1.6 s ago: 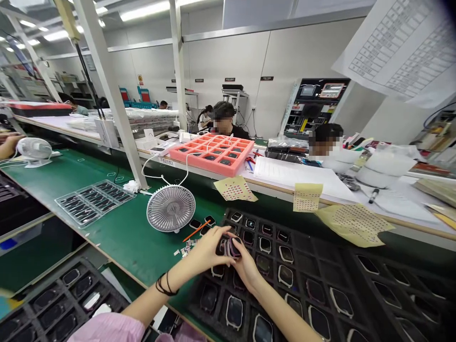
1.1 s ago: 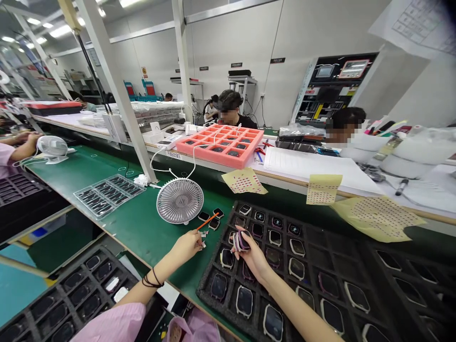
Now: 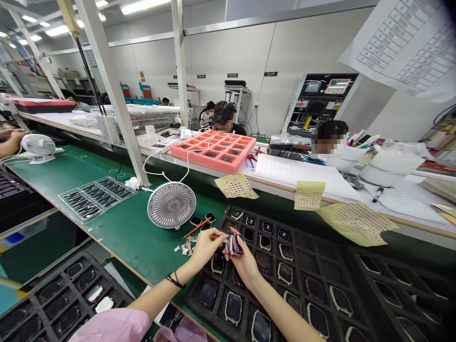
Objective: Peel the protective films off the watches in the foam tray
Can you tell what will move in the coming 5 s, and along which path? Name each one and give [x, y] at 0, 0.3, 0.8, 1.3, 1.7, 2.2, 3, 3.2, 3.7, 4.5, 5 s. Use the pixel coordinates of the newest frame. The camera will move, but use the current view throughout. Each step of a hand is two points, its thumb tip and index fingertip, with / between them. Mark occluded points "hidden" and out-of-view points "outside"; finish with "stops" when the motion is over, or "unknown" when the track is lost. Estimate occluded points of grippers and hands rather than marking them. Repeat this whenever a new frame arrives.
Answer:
stack of purple and silver smartwatches: [234, 245] [235, 243] [240, 240] [237, 242] [235, 243] [235, 244] [238, 242] [237, 243] [246, 239] [234, 245] [232, 247]
left hand: [227, 235]/[226, 239] [230, 234]/[227, 238] [236, 239]/[238, 232] [235, 257]/[237, 235] [195, 250]/[195, 246] [210, 241]/[209, 241] [232, 237]/[233, 233] [233, 237]/[234, 234] [248, 263]/[239, 232] [206, 238]/[208, 239] [190, 253]/[191, 258]
right hand: [237, 236]/[231, 227] [239, 235]/[233, 226] [246, 232]/[241, 224] [242, 234]/[238, 227] [240, 234]/[236, 225] [238, 235]/[234, 224] [242, 234]/[239, 223] [241, 236]/[237, 224] [249, 231]/[247, 223] [238, 237]/[235, 229] [235, 238]/[232, 229]

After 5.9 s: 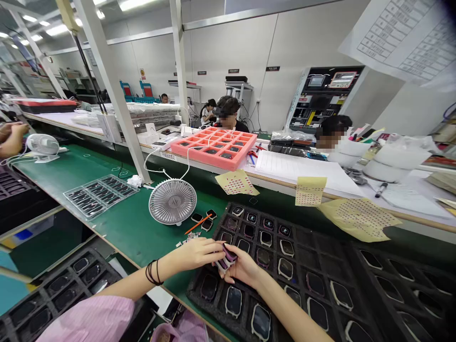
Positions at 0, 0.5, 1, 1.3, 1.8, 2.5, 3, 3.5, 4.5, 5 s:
stack of purple and silver smartwatches: [227, 258] [226, 261] [277, 246] [290, 246] [290, 250] [301, 248] [296, 250] [293, 253] stops
purple smartwatch: hidden hidden hidden hidden [285, 248] [271, 227] [274, 239] [267, 236] stops
left hand: [217, 257]/[226, 259] [227, 253]/[229, 245] [272, 255]/[285, 235] [283, 251]/[296, 242] [298, 269]/[301, 244] [287, 238]/[278, 224] [279, 233]/[284, 229] [272, 231]/[275, 227] [273, 233]/[277, 230] [275, 233]/[277, 230]
right hand: [224, 243]/[215, 257] [224, 243]/[217, 266] [273, 238]/[276, 224] [283, 243]/[290, 227] [293, 248]/[286, 246] [298, 244]/[293, 239] [292, 245]/[290, 242] [289, 247]/[285, 243] stops

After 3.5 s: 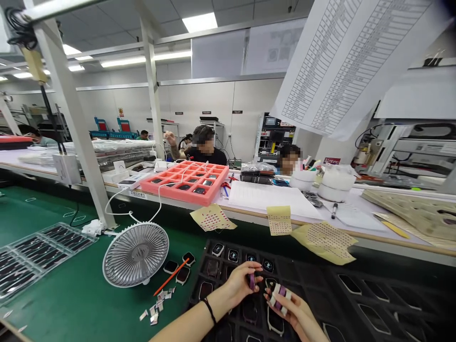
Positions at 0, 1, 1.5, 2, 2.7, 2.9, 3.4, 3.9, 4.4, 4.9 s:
stack of purple and silver smartwatches: [280, 298] [280, 298] [281, 299] [281, 298] [281, 298] [286, 294] [317, 284] [318, 283] [306, 281] [313, 274]
purple smartwatch: [252, 281] [254, 284] [254, 282] [254, 282] [254, 282] [253, 279] [282, 269] hidden hidden hidden
left hand: [255, 273]/[258, 266] [257, 276]/[260, 270] [258, 275]/[261, 270] [258, 275]/[261, 270] [258, 275]/[261, 270] [258, 273]/[261, 270] [286, 270]/[292, 264] [312, 296]/[323, 272] [307, 296]/[313, 280] [307, 267]/[303, 257]
right hand: [275, 292]/[271, 286] [274, 293]/[270, 286] [275, 292]/[272, 285] [276, 293]/[273, 286] [275, 293]/[272, 285] [280, 287]/[277, 280] [311, 280]/[311, 274] [315, 280]/[312, 276] [326, 273]/[315, 266] [316, 281]/[314, 268]

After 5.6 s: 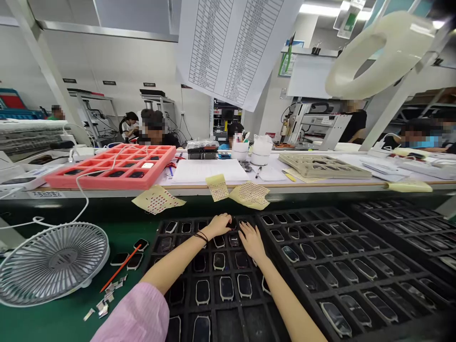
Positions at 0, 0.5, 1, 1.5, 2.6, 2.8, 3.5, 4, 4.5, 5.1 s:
stack of silver and purple smartwatches: hidden hidden [218, 232] [203, 242] [185, 241] [175, 232] [162, 244] [147, 278] [143, 274] [149, 272]
left hand: [232, 229]/[232, 222] [220, 248]/[223, 236] [216, 242]/[220, 230] [200, 249]/[208, 240] [183, 250]/[190, 237] [174, 241]/[180, 229] [160, 252]/[167, 238] [143, 286]/[155, 266] [107, 298]/[112, 285] [101, 316]/[105, 318]
right hand: [239, 231]/[237, 225] [254, 222]/[261, 210] [253, 223]/[252, 215] [248, 226]/[251, 213] [238, 234]/[233, 229] [238, 234]/[233, 229] [231, 238]/[225, 235] [142, 274]/[148, 255] [137, 266]/[135, 261] [149, 258]/[139, 259]

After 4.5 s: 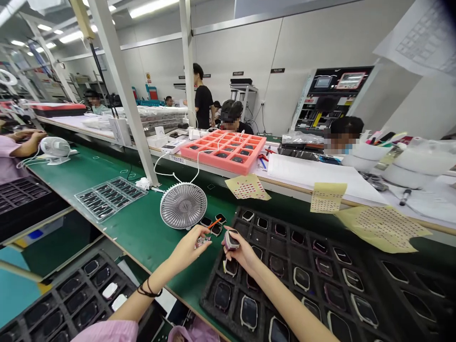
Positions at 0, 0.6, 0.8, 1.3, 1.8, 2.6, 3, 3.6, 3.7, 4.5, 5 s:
stack of silver and purple smartwatches: [232, 240] [236, 241] [236, 240] [236, 241] [236, 251] [232, 254] [231, 249] [232, 250] stops
left hand: [210, 243]/[212, 236] [199, 252]/[199, 254] [201, 252]/[204, 251] [211, 248]/[215, 247] [222, 259]/[229, 261] [227, 261]/[224, 248] [201, 252]/[198, 252] [204, 255]/[210, 251] [210, 255]/[214, 255] [227, 257]/[228, 259] [229, 259]/[225, 253]
right hand: [231, 232]/[224, 226] [238, 231]/[228, 227] [238, 231]/[228, 228] [239, 231]/[228, 227] [236, 239]/[221, 236] [230, 244]/[224, 254] [233, 238]/[221, 229] [233, 239]/[221, 230] [233, 239]/[220, 230] [231, 241]/[217, 235] [230, 242]/[223, 248]

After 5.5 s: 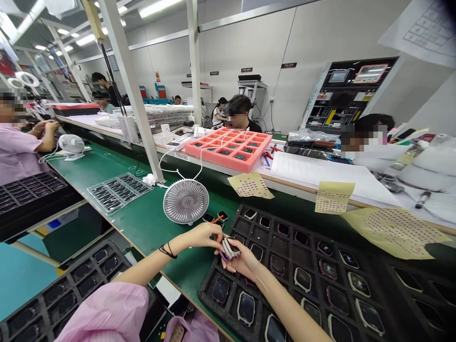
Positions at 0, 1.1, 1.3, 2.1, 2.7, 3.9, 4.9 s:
stack of silver and purple smartwatches: [229, 249] [233, 242] [236, 240] [238, 239] [243, 236] [238, 238] [238, 238]
left hand: [227, 251]/[217, 246] [216, 233]/[213, 233] [228, 233]/[228, 230] [235, 231]/[235, 230] [241, 245]/[239, 226] [199, 234]/[204, 236] [215, 238]/[213, 230]
right hand: [227, 238]/[217, 241] [235, 233]/[227, 223] [239, 231]/[232, 220] [238, 233]/[242, 218] [244, 229]/[247, 218] [239, 230]/[241, 218] [239, 230]/[239, 218]

